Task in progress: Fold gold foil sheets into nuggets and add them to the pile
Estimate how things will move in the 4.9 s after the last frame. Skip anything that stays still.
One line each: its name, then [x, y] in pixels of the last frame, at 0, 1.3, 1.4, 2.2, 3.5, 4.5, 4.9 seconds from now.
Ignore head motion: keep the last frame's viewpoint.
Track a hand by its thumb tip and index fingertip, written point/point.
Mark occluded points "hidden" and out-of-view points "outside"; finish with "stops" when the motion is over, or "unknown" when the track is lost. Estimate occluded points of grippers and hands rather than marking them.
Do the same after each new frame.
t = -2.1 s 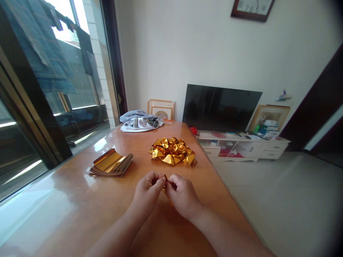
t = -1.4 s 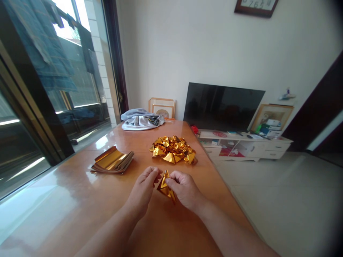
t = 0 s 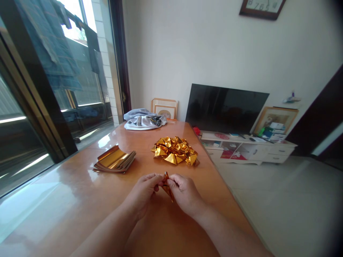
right hand: [169, 181]/[164, 185] [169, 180]/[166, 186] [169, 179]/[166, 185] [168, 180]/[168, 186] [172, 175]/[173, 181] [171, 178]/[171, 184] [170, 180]/[171, 187]

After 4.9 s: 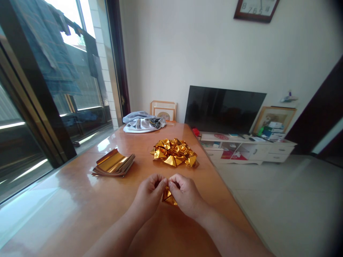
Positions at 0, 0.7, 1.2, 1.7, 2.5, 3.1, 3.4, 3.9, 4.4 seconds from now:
folded gold foil piece: [169, 194] [168, 189] [168, 192] [167, 192] [166, 186] [167, 186] [166, 189] [164, 183] [167, 191]
left hand: [170, 180]/[165, 189] [164, 174]/[164, 186] [167, 177]/[165, 189] [166, 176]/[163, 189] [157, 171]/[164, 176] [158, 171]/[158, 178] [167, 179]/[164, 174] [161, 175]/[158, 175] unknown
right hand: [169, 183]/[171, 190] [169, 182]/[171, 190] [168, 183]/[172, 192] [167, 183]/[170, 192] [170, 182]/[172, 189] [170, 180]/[173, 187] [169, 183]/[172, 190] [174, 175]/[175, 182] [173, 182]/[175, 187]

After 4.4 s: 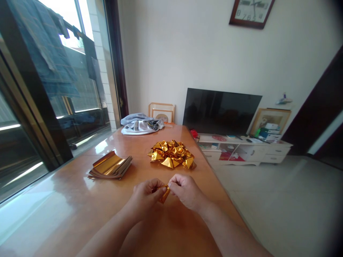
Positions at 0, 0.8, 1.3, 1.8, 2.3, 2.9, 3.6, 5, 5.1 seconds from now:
right hand: [170, 184]/[172, 189] [171, 182]/[170, 184] [170, 179]/[171, 182] [168, 180]/[168, 181] [168, 180]/[170, 181] [169, 180]/[171, 183] [168, 179]/[169, 185] [170, 179]/[172, 181] [169, 180]/[171, 182]

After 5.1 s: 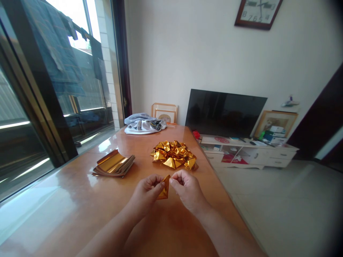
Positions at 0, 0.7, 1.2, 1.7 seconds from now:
left hand: [168, 184]/[166, 186] [169, 186]/[167, 194] [170, 185]/[170, 188] [172, 186]/[170, 189]

